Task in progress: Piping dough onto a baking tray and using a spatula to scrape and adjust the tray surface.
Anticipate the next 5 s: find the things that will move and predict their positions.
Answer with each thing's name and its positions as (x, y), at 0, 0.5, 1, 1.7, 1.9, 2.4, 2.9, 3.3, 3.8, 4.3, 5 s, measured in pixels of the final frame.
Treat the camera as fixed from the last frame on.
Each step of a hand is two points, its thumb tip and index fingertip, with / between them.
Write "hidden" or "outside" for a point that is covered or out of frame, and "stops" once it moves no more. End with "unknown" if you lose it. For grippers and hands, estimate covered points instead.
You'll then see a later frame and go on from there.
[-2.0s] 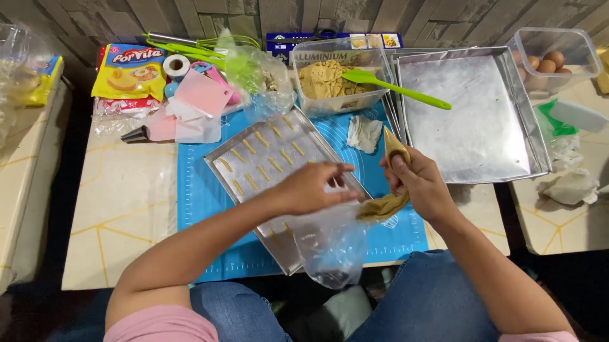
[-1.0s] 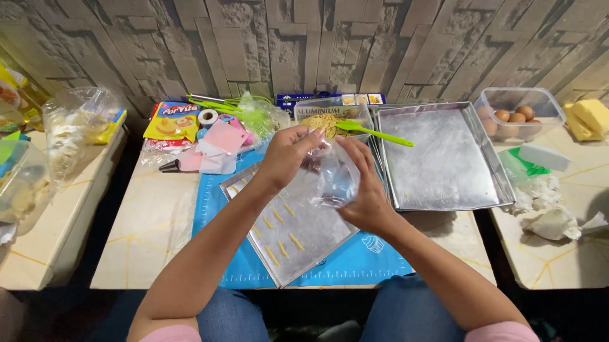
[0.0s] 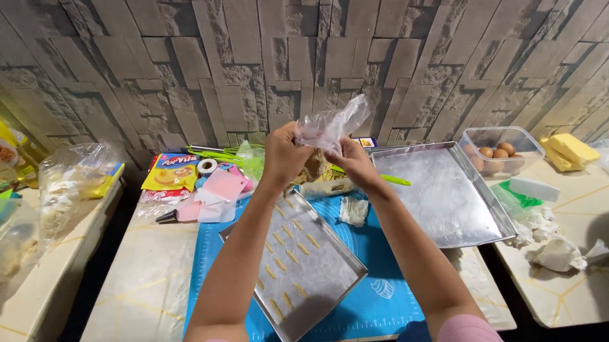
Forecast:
clear plastic piping bag with dough: (324, 138) (316, 145) (327, 156) (318, 158) (325, 152) (333, 148) (325, 140) (317, 149) (322, 142) (307, 148) (321, 157)
left hand: (324, 131)/(302, 149) (302, 125)/(294, 142) (318, 165)/(314, 147) (326, 141)/(315, 144) (321, 149)/(311, 131) (331, 151)/(326, 141) (302, 126)/(300, 128) (294, 121)/(293, 128) (311, 129)/(308, 136) (297, 124)/(295, 128) (310, 172)/(308, 153)
right hand: (316, 153)/(320, 145) (334, 140)/(333, 144) (330, 142)/(328, 133) (315, 167)/(318, 151) (326, 145)/(331, 141) (338, 142)/(339, 136) (338, 154)/(340, 141) (327, 144)/(331, 141) (324, 159)/(320, 151) (308, 160)/(307, 158) (344, 132)/(347, 132)

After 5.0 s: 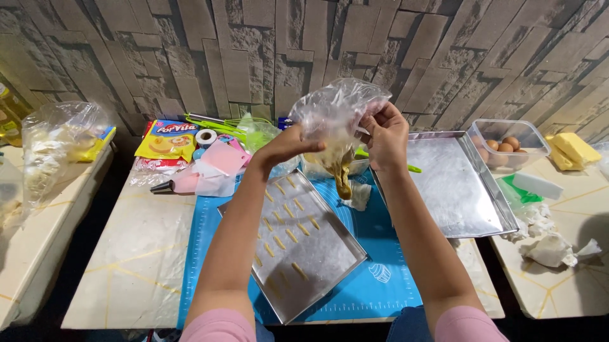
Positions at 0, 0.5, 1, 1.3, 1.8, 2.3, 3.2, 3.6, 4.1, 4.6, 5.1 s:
clear plastic piping bag with dough: (335, 135) (327, 123) (340, 133) (333, 132) (334, 133) (326, 129) (333, 138) (335, 139) (323, 120) (336, 126) (328, 123)
left hand: (323, 150)/(319, 130) (334, 118)/(328, 117) (337, 109)/(333, 116) (326, 101)/(328, 111) (330, 130)/(327, 100) (333, 125)/(341, 122) (331, 121)/(328, 121) (348, 151)/(349, 132) (333, 128)/(336, 117) (324, 119)/(324, 114) (338, 123)/(336, 112)
right hand: (362, 109)/(366, 109) (337, 135)/(338, 132) (332, 125)/(333, 127) (342, 120)/(342, 125) (329, 136)/(340, 136) (323, 128)/(329, 140) (345, 125)/(344, 120) (348, 121)/(346, 123) (316, 165)/(319, 148) (333, 159)/(330, 152) (329, 145)/(322, 145)

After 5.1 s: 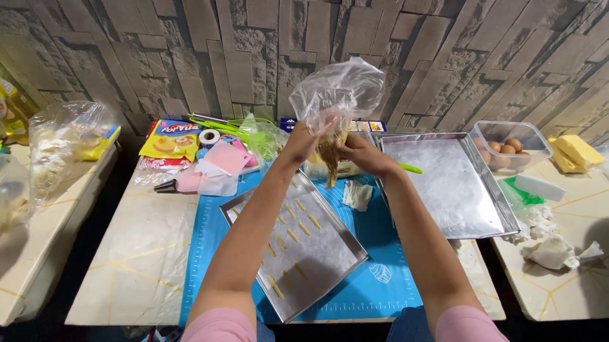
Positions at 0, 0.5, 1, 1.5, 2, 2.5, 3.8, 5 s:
clear plastic piping bag with dough: (331, 122) (323, 118) (327, 124) (350, 133) (340, 134) (347, 130) (351, 152) (329, 124)
left hand: (340, 122)/(338, 112) (329, 118)/(333, 116) (331, 115)/(338, 117) (334, 139)/(337, 155) (334, 142)/(326, 145) (330, 130)/(329, 132) (344, 153)/(340, 153) (328, 130)/(324, 128)
right hand: (331, 144)/(324, 143) (317, 131)/(321, 133) (318, 143)/(325, 116) (348, 131)/(352, 125) (342, 128)/(341, 130) (314, 144)/(310, 161) (344, 156)/(343, 140) (331, 137)/(326, 130)

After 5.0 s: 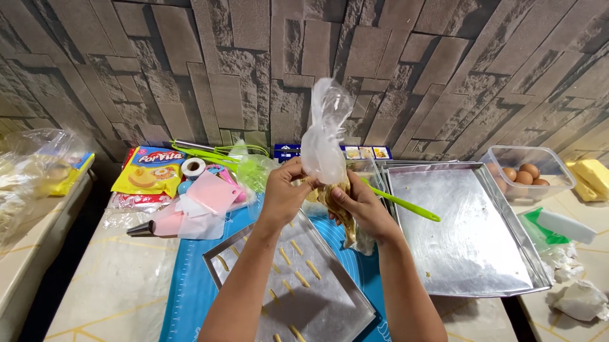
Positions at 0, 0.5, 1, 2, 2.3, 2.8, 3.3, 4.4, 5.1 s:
clear plastic piping bag with dough: (329, 171) (332, 159) (321, 165) (322, 183) (318, 191) (308, 199) (300, 250) (347, 327) (346, 308)
left hand: (328, 180)/(324, 176) (324, 175)/(313, 158) (320, 178)/(322, 167) (324, 179)/(331, 175) (322, 182)/(324, 197) (312, 166)/(318, 183) (298, 203)/(276, 172) (344, 327)/(353, 327) (349, 341)/outside
right hand: (332, 187)/(326, 175) (344, 177)/(339, 168) (326, 192)/(322, 178) (338, 189)/(314, 193) (324, 188)/(315, 203) (306, 209)/(293, 211) (299, 276)/(293, 241) (359, 304)/(346, 320) (343, 319)/(351, 337)

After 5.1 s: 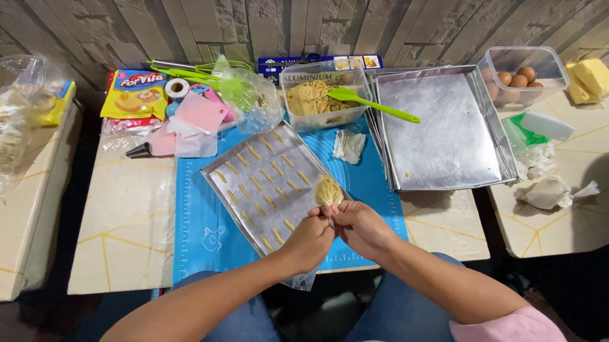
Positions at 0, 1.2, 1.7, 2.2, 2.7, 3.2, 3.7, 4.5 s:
clear plastic piping bag with dough: (327, 198) (330, 178) (324, 179) (303, 179) (334, 183) (306, 186) (303, 179) (330, 169)
left hand: (331, 224)/(335, 237) (324, 185)/(337, 188) (326, 189)/(334, 196) (309, 185)/(314, 196) (329, 197)/(330, 208) (322, 191)/(319, 205) (313, 185)/(316, 191) (319, 194)/(310, 179)
right hand: (323, 203)/(330, 216) (336, 191)/(335, 209) (328, 205)/(330, 221) (306, 233)/(311, 242) (320, 227)/(323, 236) (322, 228)/(322, 238) (312, 235)/(313, 241) (340, 182)/(321, 172)

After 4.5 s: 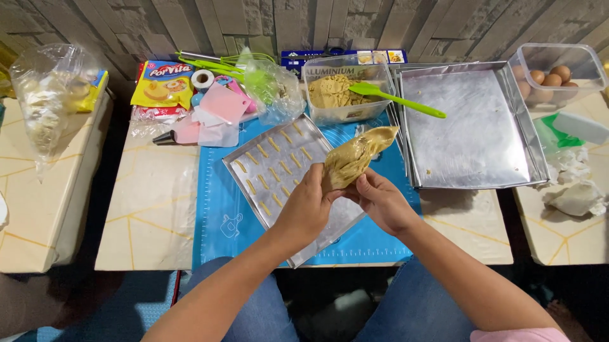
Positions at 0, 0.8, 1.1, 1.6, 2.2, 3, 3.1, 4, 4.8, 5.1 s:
clear plastic piping bag with dough: (350, 161) (356, 169) (348, 184) (357, 183) (367, 167) (361, 176) (370, 173) (362, 170) (332, 186) (328, 190)
left hand: (338, 186)/(330, 171) (345, 191)/(344, 208) (340, 193)/(341, 211) (348, 195)/(355, 212) (355, 228)/(363, 238) (358, 208)/(360, 226) (360, 217)/(362, 231) (354, 192)/(360, 180) (350, 188)/(351, 174) (333, 176)/(347, 178)
right hand: (359, 175)/(341, 165) (362, 182)/(340, 178) (340, 201)/(319, 198) (357, 187)/(332, 182) (366, 189)/(369, 191) (374, 179)/(374, 187) (374, 178)/(375, 186) (363, 191)/(367, 202) (339, 210)/(340, 231) (338, 214)/(337, 236)

